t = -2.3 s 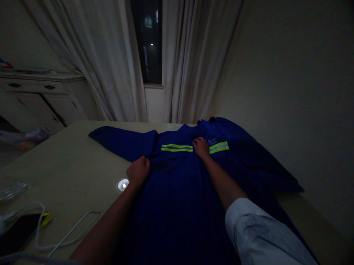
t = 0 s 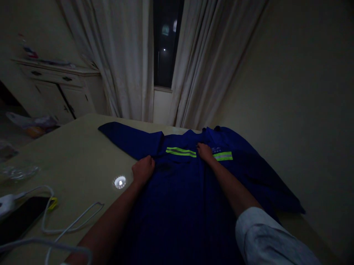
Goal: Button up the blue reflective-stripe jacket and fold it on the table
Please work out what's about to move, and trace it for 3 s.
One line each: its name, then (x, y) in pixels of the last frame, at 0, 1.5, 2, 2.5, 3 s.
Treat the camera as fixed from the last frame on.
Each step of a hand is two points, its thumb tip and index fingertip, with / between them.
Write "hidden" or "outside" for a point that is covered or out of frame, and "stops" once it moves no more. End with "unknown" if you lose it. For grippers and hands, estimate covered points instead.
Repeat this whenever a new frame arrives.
blue reflective-stripe jacket: (185, 195) (195, 195) (194, 200) (202, 204) (204, 234)
left hand: (152, 159)/(151, 164) (191, 156)/(194, 150) (195, 157)/(196, 154) (198, 158)/(197, 151) (214, 201)/(209, 185)
right hand: (198, 148)/(197, 147) (197, 153)/(196, 153) (198, 168)/(198, 168) outside outside

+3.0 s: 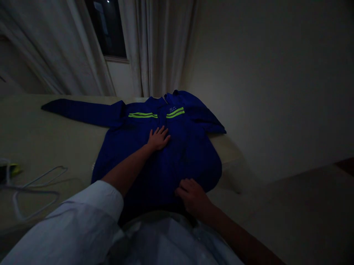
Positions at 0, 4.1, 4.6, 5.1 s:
left hand: (170, 136)/(168, 130) (175, 198)/(172, 199) (172, 196)/(171, 197) (178, 200)/(171, 211)
right hand: (180, 191)/(176, 193) (180, 205)/(177, 201) (181, 204)/(177, 197) (179, 199)/(180, 199)

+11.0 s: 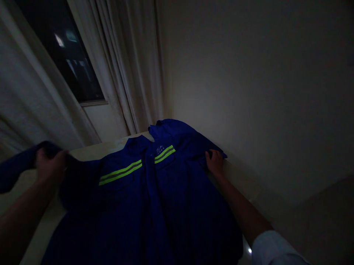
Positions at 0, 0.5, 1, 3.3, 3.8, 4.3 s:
blue reflective-stripe jacket: (147, 202) (151, 201) (149, 200) (149, 193) (149, 193) (153, 197)
right hand: (207, 152)/(209, 151) (208, 152)/(209, 151) (215, 150)/(217, 149) (211, 153)/(213, 151) stops

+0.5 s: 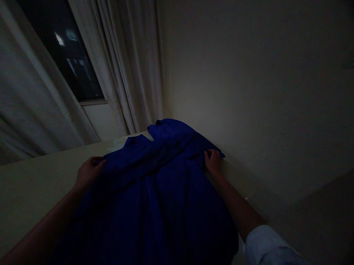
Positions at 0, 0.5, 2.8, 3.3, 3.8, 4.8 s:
blue reflective-stripe jacket: (149, 199) (147, 198) (148, 191) (147, 191) (151, 195) (142, 237)
left hand: (108, 160)/(102, 161) (83, 172)/(77, 171) unknown
right hand: (206, 151)/(207, 150) (213, 149)/(215, 149) (209, 153)/(211, 150) (208, 153)/(210, 151) (208, 154)/(210, 151) (233, 215)/(231, 205)

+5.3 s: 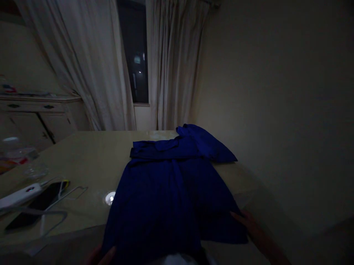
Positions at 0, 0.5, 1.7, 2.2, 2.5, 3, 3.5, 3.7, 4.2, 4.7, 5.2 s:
blue reflective-stripe jacket: (174, 190) (168, 155) (166, 188) (216, 144) (215, 146) (211, 150) (202, 149) (188, 148) (182, 151) (181, 155) (159, 162)
right hand: (234, 215)/(230, 213) (212, 132)/(206, 135) (204, 173)/(205, 165) (220, 101)/(229, 102) (189, 132)/(193, 132) (226, 136)/(228, 135) (203, 151)/(203, 149) (184, 155)/(186, 153) (194, 145)/(196, 143) (197, 149)/(201, 147) (166, 193)/(165, 186)

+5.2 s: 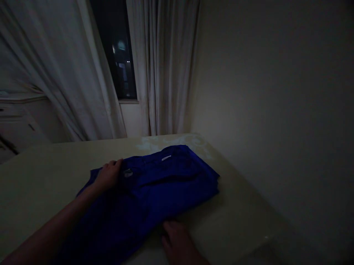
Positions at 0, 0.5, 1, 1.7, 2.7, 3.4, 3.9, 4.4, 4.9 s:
blue reflective-stripe jacket: (147, 191) (146, 203) (106, 157) (101, 155) (156, 196) (162, 189) (167, 199) (158, 230) (152, 223)
folded blue trousers: (206, 166) (191, 167) (145, 147) (85, 159) stops
left hand: (116, 177)/(121, 163) (123, 261)/(128, 221) (75, 184)/(78, 170) (80, 185)/(79, 182) (49, 186)/(58, 182) (120, 165)/(122, 151) (140, 174)/(140, 166) unknown
right hand: (156, 247)/(155, 231) (204, 195)/(206, 179) (145, 164)/(152, 157) (139, 146)/(141, 146) (225, 195)/(223, 199) (209, 182)/(211, 172) outside/(210, 246) (206, 199)/(206, 197) (165, 162)/(165, 160)

